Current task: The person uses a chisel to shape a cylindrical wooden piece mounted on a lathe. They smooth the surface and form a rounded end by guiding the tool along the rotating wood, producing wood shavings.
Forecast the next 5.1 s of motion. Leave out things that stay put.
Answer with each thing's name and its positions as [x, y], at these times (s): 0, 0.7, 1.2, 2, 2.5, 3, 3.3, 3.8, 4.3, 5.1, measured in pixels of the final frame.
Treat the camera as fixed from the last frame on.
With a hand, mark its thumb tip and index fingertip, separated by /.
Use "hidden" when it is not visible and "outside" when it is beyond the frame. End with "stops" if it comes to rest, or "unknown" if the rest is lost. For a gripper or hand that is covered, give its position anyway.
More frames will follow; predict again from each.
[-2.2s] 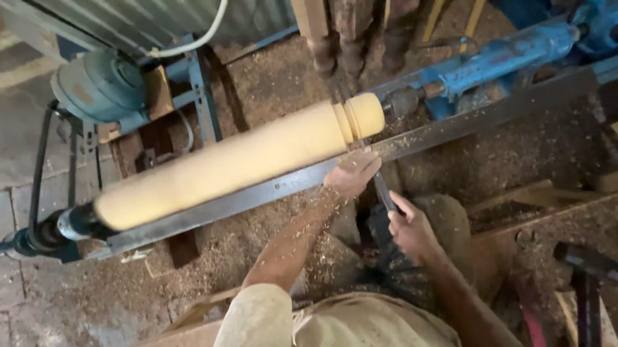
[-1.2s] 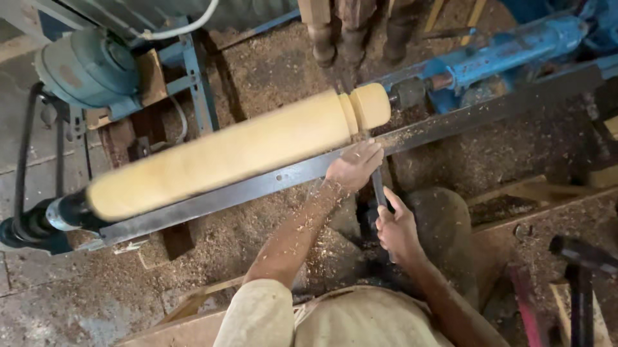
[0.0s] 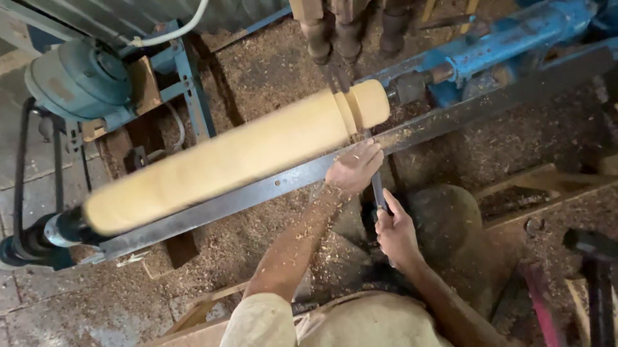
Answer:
metal turning chisel: [380, 196] [382, 189] [392, 180] [392, 181] [389, 181] [377, 186] [387, 182] [417, 181] [440, 247] [382, 190]
left hand: [370, 167]/[379, 153] [373, 160]/[380, 147] [368, 165]/[381, 143] [365, 166]/[377, 148] [369, 162]/[377, 144] [371, 160]/[375, 145] [365, 165]/[378, 145] [377, 204]/[388, 174] [379, 225]/[369, 215] [361, 171]/[375, 153]
right hand: [379, 215]/[382, 194] [381, 204]/[381, 184] [399, 198]/[394, 177] [401, 200]/[393, 179] [396, 198]/[390, 180] [378, 200]/[379, 181] [390, 199]/[388, 179] [420, 195]/[422, 173] [403, 255]/[398, 235] [387, 207]/[387, 190]

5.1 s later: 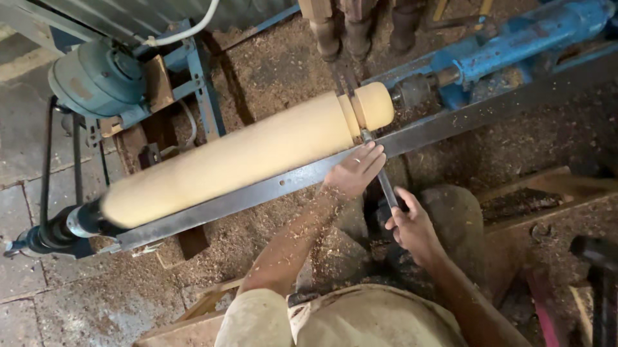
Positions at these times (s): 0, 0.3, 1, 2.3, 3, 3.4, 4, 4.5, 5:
left hand: [368, 172]/[383, 154] [369, 171]/[382, 153] [376, 164]/[385, 146] [367, 197]/[384, 157] [372, 170]/[383, 151] [371, 165]/[382, 150] [369, 162]/[376, 147] [372, 139]/[383, 130] [375, 168]/[379, 152]
right hand: [394, 210]/[395, 192] [391, 206]/[391, 186] [394, 203]/[392, 183] [390, 200]/[390, 181] [390, 200]/[390, 181] [390, 197]/[390, 177] stops

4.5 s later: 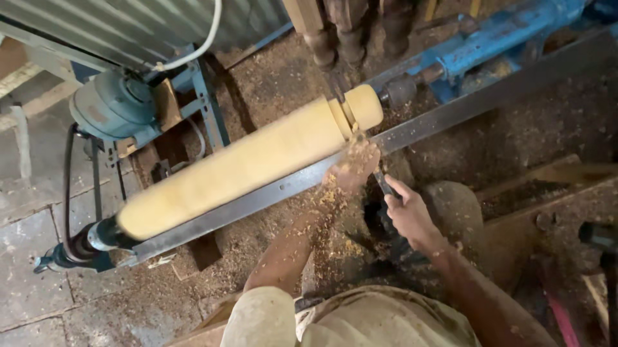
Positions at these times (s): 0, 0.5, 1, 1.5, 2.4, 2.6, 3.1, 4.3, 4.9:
left hand: [365, 143]/[375, 133] [372, 171]/[375, 155] [361, 172]/[374, 155] [362, 170]/[374, 154] [367, 173]/[381, 155] [369, 175]/[379, 159] [369, 171]/[382, 156] [374, 173]/[380, 157] [371, 170]/[378, 153]
right hand: [384, 198]/[382, 179] [385, 199]/[383, 179] [384, 198]/[384, 179] [385, 198]/[384, 179] [388, 198]/[387, 179] [395, 202]/[393, 181] [402, 204]/[396, 182] [397, 200]/[393, 179] [393, 199]/[390, 178]

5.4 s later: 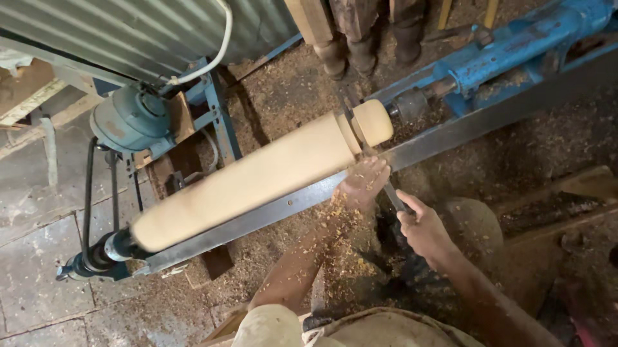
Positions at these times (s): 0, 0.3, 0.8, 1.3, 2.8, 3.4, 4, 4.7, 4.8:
metal turning chisel: [395, 200] [393, 200] [393, 200] [393, 204] [429, 198] [402, 215] [402, 205] stops
left hand: [371, 191]/[385, 169] [369, 184]/[383, 168] [372, 185]/[383, 168] [370, 191]/[382, 172] [340, 311]/[371, 278] [374, 199]/[394, 180] [381, 184]/[391, 167] [387, 183]/[396, 166] [384, 178]/[393, 163]
right hand: [398, 217]/[396, 195] [397, 216]/[397, 198] [395, 217]/[393, 195] [396, 217]/[394, 196] [435, 221]/[441, 198] [406, 234]/[407, 209] [408, 228]/[410, 203] [411, 223]/[411, 199] [408, 222]/[408, 196]

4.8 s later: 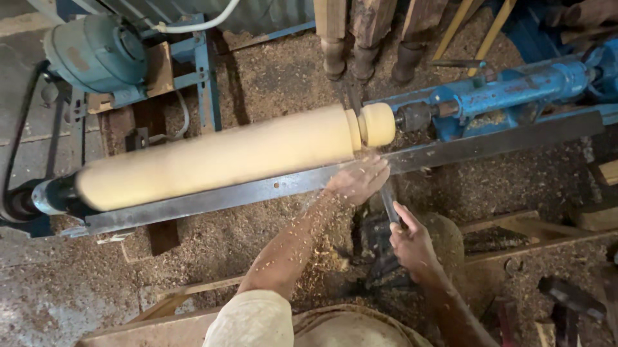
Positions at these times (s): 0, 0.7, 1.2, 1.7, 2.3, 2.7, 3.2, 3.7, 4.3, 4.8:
right hand: [390, 226]/[392, 203] [393, 226]/[393, 205] [394, 224]/[394, 202] [376, 232]/[384, 212] [388, 230]/[390, 205] [390, 229]/[391, 206] [391, 227]/[390, 205] [391, 223]/[391, 201] [376, 233]/[384, 212] [385, 233]/[390, 211]

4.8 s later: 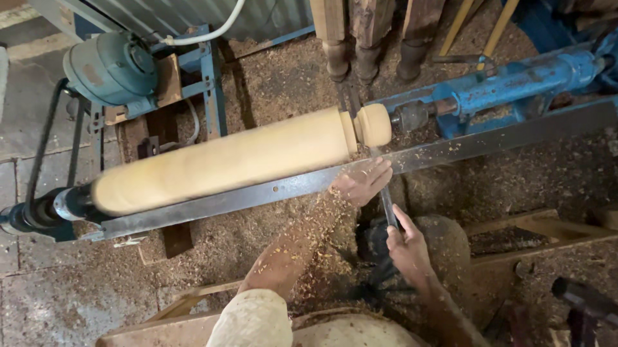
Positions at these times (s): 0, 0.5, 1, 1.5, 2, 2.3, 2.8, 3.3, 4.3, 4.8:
metal turning chisel: [389, 209] [395, 209] [396, 202] [386, 209] [407, 202] [410, 200] [395, 207] [390, 207] [387, 205] [384, 204]
left hand: [373, 190]/[388, 173] [373, 186]/[387, 169] [372, 184]/[387, 168] [371, 189]/[386, 172] [379, 184]/[393, 169] [380, 182]/[397, 166] [383, 181]/[398, 165] [387, 181]/[399, 166] [395, 180]/[400, 161] [398, 178]/[399, 159]
right hand: [389, 232]/[394, 209] [397, 229]/[397, 203] [400, 222]/[399, 198] [387, 232]/[391, 209] [419, 224]/[414, 200] [422, 223]/[416, 200] [395, 229]/[397, 209] [388, 226]/[392, 206] [383, 221]/[390, 204] [378, 217]/[386, 201]

